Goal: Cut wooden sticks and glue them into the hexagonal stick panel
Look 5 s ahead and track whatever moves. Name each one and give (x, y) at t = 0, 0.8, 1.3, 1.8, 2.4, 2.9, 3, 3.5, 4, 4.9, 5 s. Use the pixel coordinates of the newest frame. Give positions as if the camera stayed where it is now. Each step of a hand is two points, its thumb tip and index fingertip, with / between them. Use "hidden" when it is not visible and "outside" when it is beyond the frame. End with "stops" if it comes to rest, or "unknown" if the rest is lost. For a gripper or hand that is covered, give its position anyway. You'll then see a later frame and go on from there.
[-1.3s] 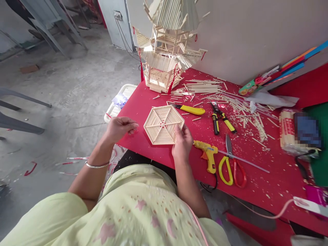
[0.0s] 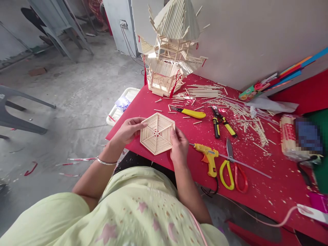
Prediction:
left hand: (148, 124)/(150, 123) (153, 130)/(151, 129) (155, 131)/(151, 132) (153, 132)/(150, 132) (153, 134)/(149, 133) (151, 132)/(148, 131) (150, 132)/(147, 130) (148, 130)/(145, 129) (149, 128)/(144, 127) (141, 125)/(139, 120) (138, 124)/(135, 117)
right hand: (173, 129)/(172, 125) (160, 129)/(158, 126) (161, 130)/(158, 128) (165, 131)/(174, 124) (167, 133)/(175, 130) (170, 132)/(174, 130) (173, 132)/(175, 132) (167, 131)/(175, 122) (170, 129)/(177, 120) unknown

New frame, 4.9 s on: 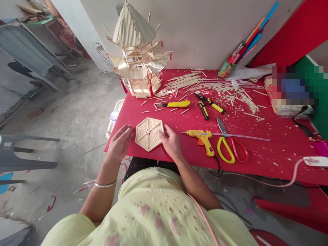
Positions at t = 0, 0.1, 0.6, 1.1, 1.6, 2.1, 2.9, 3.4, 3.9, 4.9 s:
left hand: (130, 130)/(129, 126) (126, 129)/(124, 125) (130, 130)/(132, 130) (132, 125)/(134, 128) (131, 143)/(133, 145) (135, 146)/(139, 146) (125, 145)/(124, 153) (133, 146)/(135, 150) (124, 133)/(122, 143) (131, 138)/(132, 137)

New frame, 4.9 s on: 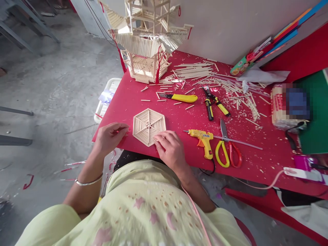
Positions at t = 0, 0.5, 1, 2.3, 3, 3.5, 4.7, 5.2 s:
hexagonal wooden stick panel: (149, 126) (149, 126) (149, 126) (156, 126) (150, 139) (147, 152) (152, 118) (152, 118)
left hand: (127, 129)/(128, 128) (119, 133)/(124, 136) (121, 130)/(119, 136) (130, 126)/(138, 122) (138, 129)/(137, 110) (128, 144)/(137, 137) (122, 122)/(125, 115) (146, 145)/(150, 146)
right hand: (157, 141)/(153, 137) (157, 139)/(157, 139) (147, 150)/(147, 139) (165, 140)/(160, 130) (167, 151)/(160, 149) (168, 159)/(193, 148) (164, 132)/(177, 117) (145, 150)/(146, 138)

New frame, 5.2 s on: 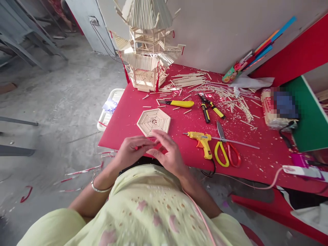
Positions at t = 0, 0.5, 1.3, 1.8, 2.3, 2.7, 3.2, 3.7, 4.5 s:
hexagonal wooden stick panel: (154, 122) (154, 122) (154, 122) (154, 123) (156, 118) (159, 116) (160, 114) (156, 114) (153, 110)
yellow hot glue gun: (202, 139) (202, 139) (201, 133) (180, 120) (180, 120) (181, 121) (179, 116) (185, 116) (179, 130)
left hand: (149, 146)/(152, 146) (142, 124)/(143, 123) (145, 108)/(140, 110) (148, 118)/(140, 120) (148, 111)/(147, 108) (157, 119)/(154, 114) (158, 118)/(152, 115) (153, 120)/(147, 116) (147, 120)/(148, 114)
right hand: (149, 149)/(149, 139) (161, 137)/(160, 147) (196, 143)/(199, 142) (173, 127)/(176, 124) (173, 129)/(175, 125) (173, 129)/(176, 127) (176, 125)/(176, 125) (182, 126)/(182, 126) (177, 140)/(176, 132)

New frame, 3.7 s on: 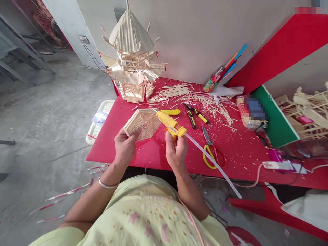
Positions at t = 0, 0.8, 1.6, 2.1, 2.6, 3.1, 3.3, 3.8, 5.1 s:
hexagonal wooden stick panel: (143, 124) (139, 121) (129, 122) (131, 127) (132, 127) (132, 129) (132, 130) (135, 132) hidden
yellow hot glue gun: (171, 124) (166, 138) (167, 135) (161, 128) (166, 128) (169, 127) (169, 127) (155, 133) (147, 120)
left hand: (141, 130)/(136, 126) (135, 130)/(136, 124) (133, 136)/(138, 130) (133, 139)/(138, 139) (133, 141)/(138, 140) (133, 141)/(139, 141) (134, 142)/(139, 142) (137, 145)/(142, 144) unknown
right hand: (168, 134)/(169, 134) (164, 147)/(163, 140) (167, 146)/(168, 139) (163, 137)/(165, 133) (166, 137)/(169, 135) (169, 135)/(171, 134) (169, 135)/(172, 133) (159, 141)/(160, 138) (152, 126)/(157, 124)

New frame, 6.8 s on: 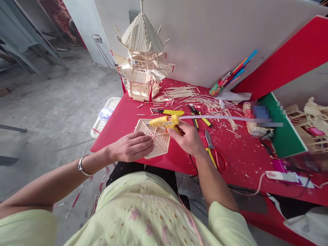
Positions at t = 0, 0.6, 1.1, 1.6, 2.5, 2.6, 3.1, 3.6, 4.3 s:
hexagonal wooden stick panel: (153, 137) (150, 135) (150, 134) (150, 136) (152, 138) (151, 137) (148, 132) stops
yellow hot glue gun: (166, 122) (174, 123) (171, 128) (166, 126) (163, 126) (168, 127) (177, 129) (179, 128) (176, 127)
left hand: (148, 149)/(154, 150) (147, 146)/(151, 147) (147, 145)/(151, 146) (147, 146)/(151, 147) (148, 149)/(153, 150) (147, 147)/(152, 148) (144, 142)/(151, 142) (141, 140)/(147, 140) (142, 142)/(148, 144)
right hand: (168, 129)/(168, 128) (176, 130)/(176, 127) (174, 135)/(172, 132) (169, 133)/(168, 130) (166, 133)/(165, 130) (171, 133)/(170, 131) (180, 135)/(179, 135) (181, 135)/(181, 136) (178, 134)/(178, 134)

